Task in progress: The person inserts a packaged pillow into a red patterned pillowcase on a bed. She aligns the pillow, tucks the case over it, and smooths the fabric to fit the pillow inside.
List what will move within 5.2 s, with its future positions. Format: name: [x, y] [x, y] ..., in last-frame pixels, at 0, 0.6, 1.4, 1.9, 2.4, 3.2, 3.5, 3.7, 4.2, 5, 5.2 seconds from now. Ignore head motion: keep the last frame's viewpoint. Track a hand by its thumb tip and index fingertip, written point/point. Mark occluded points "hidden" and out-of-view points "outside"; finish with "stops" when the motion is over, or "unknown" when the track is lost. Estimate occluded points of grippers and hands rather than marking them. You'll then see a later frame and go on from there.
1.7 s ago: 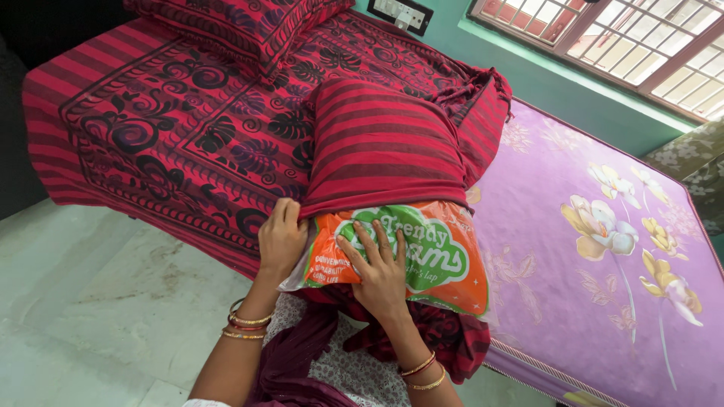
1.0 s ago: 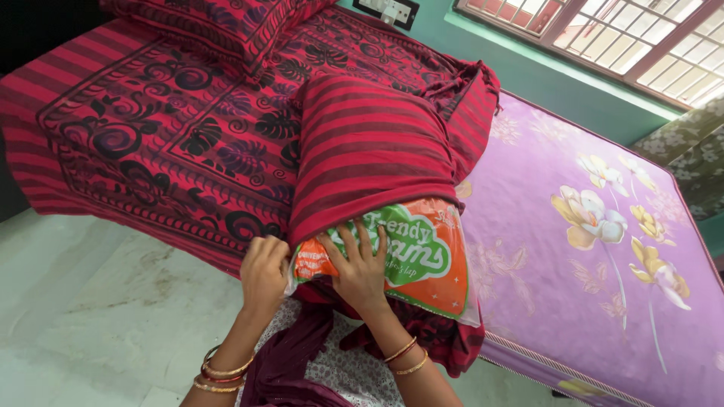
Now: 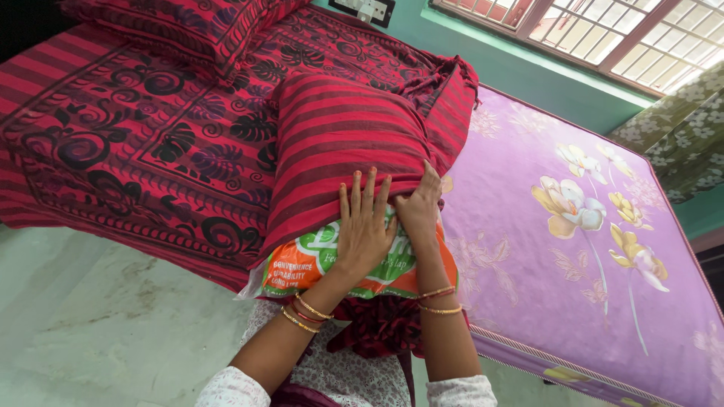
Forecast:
pillow in orange and green plastic packaging: [379, 262] [385, 259] [343, 249] [331, 245] [334, 226] [338, 234] [340, 236] [338, 239] [334, 246] [337, 255] [332, 253]
red striped pillowcase: [353, 153] [356, 149] [350, 147] [350, 152] [348, 138] [347, 142] [351, 145] [353, 148] [350, 151] [353, 161] [356, 160]
left hand: [398, 220]/[387, 176] [405, 235]/[395, 191] [407, 272]/[423, 253] [402, 251]/[417, 232] [414, 224]/[429, 203] [415, 240]/[430, 222] [415, 243]/[430, 225] [413, 246]/[430, 228] [412, 255]/[437, 238] [403, 256]/[422, 245] [411, 264]/[424, 246]
right hand: [401, 192]/[425, 162] [440, 212]/[444, 205] [433, 221]/[436, 214] [438, 247]/[441, 245] [415, 240]/[421, 229] [441, 282]/[453, 282] [397, 277]/[391, 262] [415, 270]/[414, 260] [428, 299]/[440, 295] [401, 283]/[407, 273] [407, 273]/[410, 264]

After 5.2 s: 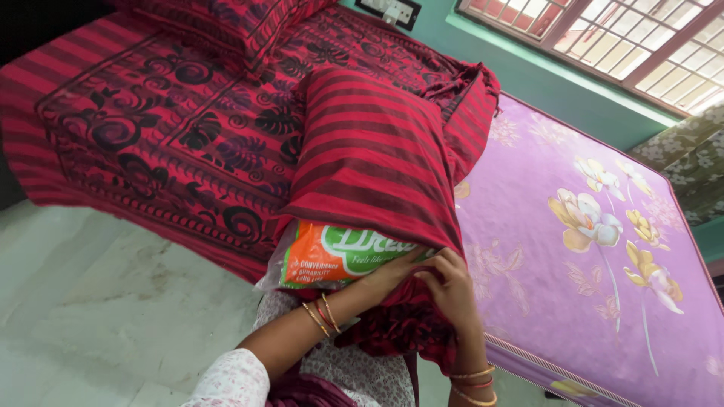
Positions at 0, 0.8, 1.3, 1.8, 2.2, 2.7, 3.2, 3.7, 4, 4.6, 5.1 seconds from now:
pillow in orange and green plastic packaging: [345, 250] [332, 249] [326, 244] [369, 246] [379, 245] [378, 246] hidden hidden hidden [309, 238] [290, 220]
red striped pillowcase: [377, 161] [369, 170] [372, 177] [376, 178] [372, 180] [366, 183] stops
left hand: [423, 266]/[437, 249] [344, 301]/[338, 282] [316, 280]/[315, 266] [306, 274]/[307, 258] [266, 277]/[274, 273] [251, 244]/[259, 229] [273, 205]/[281, 197] [289, 220]/[283, 208] [285, 243]/[288, 217] [292, 237]/[290, 220] [280, 210]/[278, 205]
right hand: [420, 274]/[424, 265] [408, 241]/[413, 240] [321, 272]/[329, 248] [308, 252]/[303, 238] [315, 253]/[307, 238] [319, 261]/[310, 244] [423, 236]/[431, 232] [438, 212]/[443, 209] [377, 222]/[385, 208] [326, 254]/[314, 246] [298, 269]/[283, 257]

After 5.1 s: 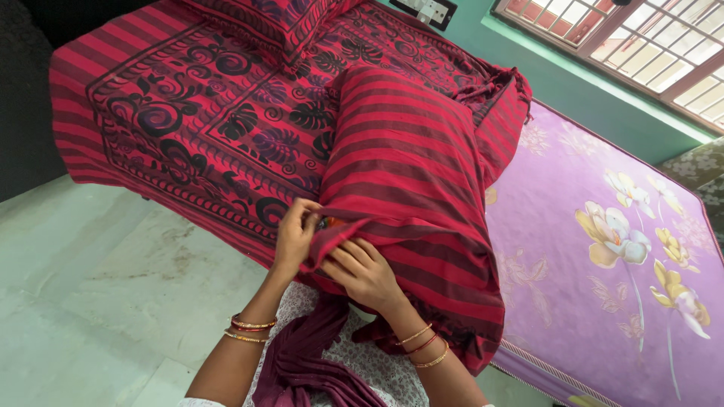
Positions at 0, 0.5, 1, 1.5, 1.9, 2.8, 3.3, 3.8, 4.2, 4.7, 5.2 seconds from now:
left hand: [318, 212]/[316, 207] [314, 209]/[312, 208] [304, 228]/[300, 227] [322, 273]/[304, 248] [290, 228]/[289, 240] [267, 220]/[276, 227] [380, 236]/[400, 209] [420, 215]/[430, 197] [431, 227]/[441, 217] [430, 243]/[431, 231] [477, 263]/[486, 253]
right hand: [335, 271]/[322, 258] [330, 235]/[335, 220] [345, 204]/[355, 178] [344, 210]/[357, 187] [345, 207]/[353, 185] [333, 258]/[332, 225] [423, 263]/[423, 249] [423, 271]/[424, 247] [407, 261]/[432, 233] [432, 247]/[438, 237] [442, 287]/[464, 268]

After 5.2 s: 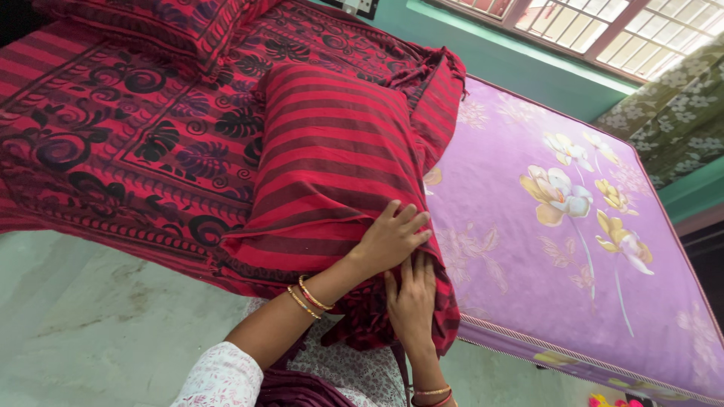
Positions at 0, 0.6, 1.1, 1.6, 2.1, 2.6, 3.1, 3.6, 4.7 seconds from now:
left hand: [418, 242]/[425, 230] [425, 245]/[429, 241] [425, 246]/[422, 240] [438, 254]/[434, 250] [434, 267]/[431, 264] [370, 270]/[364, 241] [345, 239]/[318, 220] [319, 234]/[298, 214] [259, 242]/[246, 231]
right hand: [388, 272]/[407, 249] [397, 244]/[401, 230] [397, 269]/[406, 251] [403, 279]/[419, 261] [410, 270]/[416, 262] [429, 260]/[451, 242] [426, 248]/[429, 240] stops

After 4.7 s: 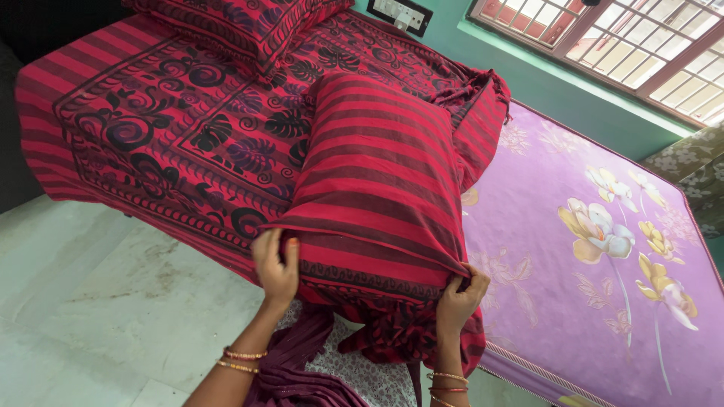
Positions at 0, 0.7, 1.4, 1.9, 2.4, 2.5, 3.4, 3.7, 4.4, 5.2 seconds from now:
pillow in orange and green plastic packaging: hidden hidden hidden hidden hidden hidden [318, 256] [342, 268] [377, 269] [355, 264]
left hand: [294, 242]/[283, 229] [286, 228]/[279, 232] [263, 233]/[264, 236] [270, 234]/[258, 226] [273, 251]/[278, 245] [271, 244]/[276, 246] [328, 298]/[336, 278] [336, 362]/[344, 355] [390, 327]/[391, 316] [434, 295]/[442, 284]
right hand: [459, 271]/[463, 266] [358, 277]/[363, 271] [290, 270]/[283, 238] [283, 249]/[294, 223] [286, 239]/[298, 231] [286, 241]/[295, 231] [342, 276]/[348, 251] [397, 271]/[411, 258] [462, 299]/[477, 284] [456, 296]/[464, 275]

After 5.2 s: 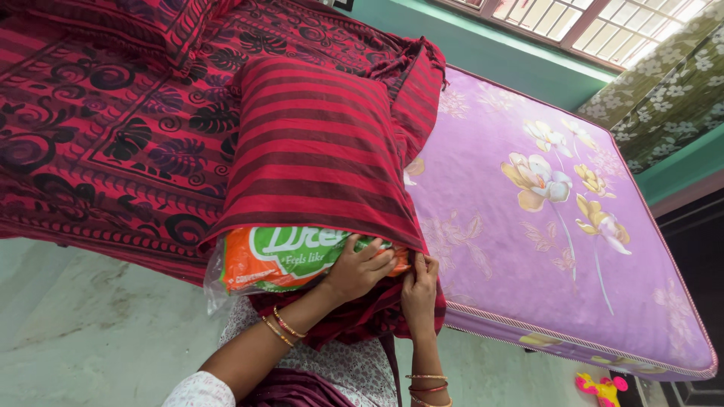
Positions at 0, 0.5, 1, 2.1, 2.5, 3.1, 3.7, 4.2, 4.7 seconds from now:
pillow in orange and green plastic packaging: [305, 253] [293, 276] [312, 281] [334, 265] [329, 274] [332, 275] [336, 277] [306, 273] [316, 277]
red striped pillowcase: [317, 158] [316, 163] [314, 163] [324, 159] [325, 165] [329, 167] [325, 167] [317, 166] [317, 168]
left hand: [387, 271]/[394, 259] [360, 312]/[365, 308] [265, 278]/[260, 256] [260, 245]/[255, 239] [250, 252]/[257, 232] [235, 261]/[231, 249] [291, 278]/[258, 233] [238, 249]/[228, 226] [256, 258]/[245, 229]
right hand: [410, 269]/[416, 247] [375, 251]/[382, 239] [407, 263]/[416, 246] [385, 255]/[406, 236] [386, 263]/[408, 247] [391, 267]/[411, 246] [387, 283]/[415, 246] [373, 296]/[402, 261] [415, 283]/[428, 267]

